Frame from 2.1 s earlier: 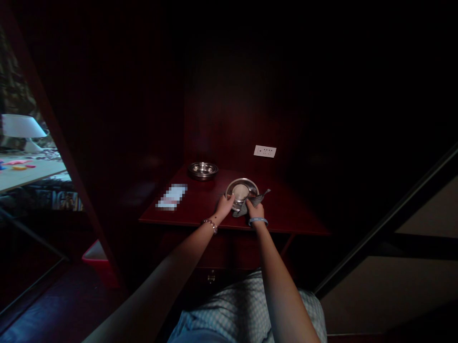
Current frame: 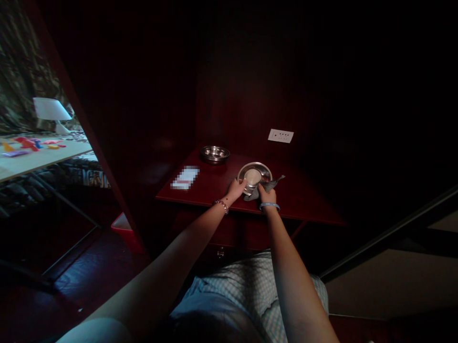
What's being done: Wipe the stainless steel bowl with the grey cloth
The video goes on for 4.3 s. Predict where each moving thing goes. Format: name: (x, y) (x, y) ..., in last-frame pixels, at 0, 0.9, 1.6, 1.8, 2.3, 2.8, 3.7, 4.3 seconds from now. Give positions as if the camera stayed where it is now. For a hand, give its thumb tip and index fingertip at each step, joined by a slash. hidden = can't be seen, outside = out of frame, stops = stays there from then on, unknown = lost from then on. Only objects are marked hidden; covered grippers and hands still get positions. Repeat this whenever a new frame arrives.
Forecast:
left hand: (246, 179)/(247, 186) (246, 179)/(247, 186) (247, 180)/(247, 184) (249, 181)/(248, 183) (256, 185)/(253, 184) (250, 185)/(248, 184) stops

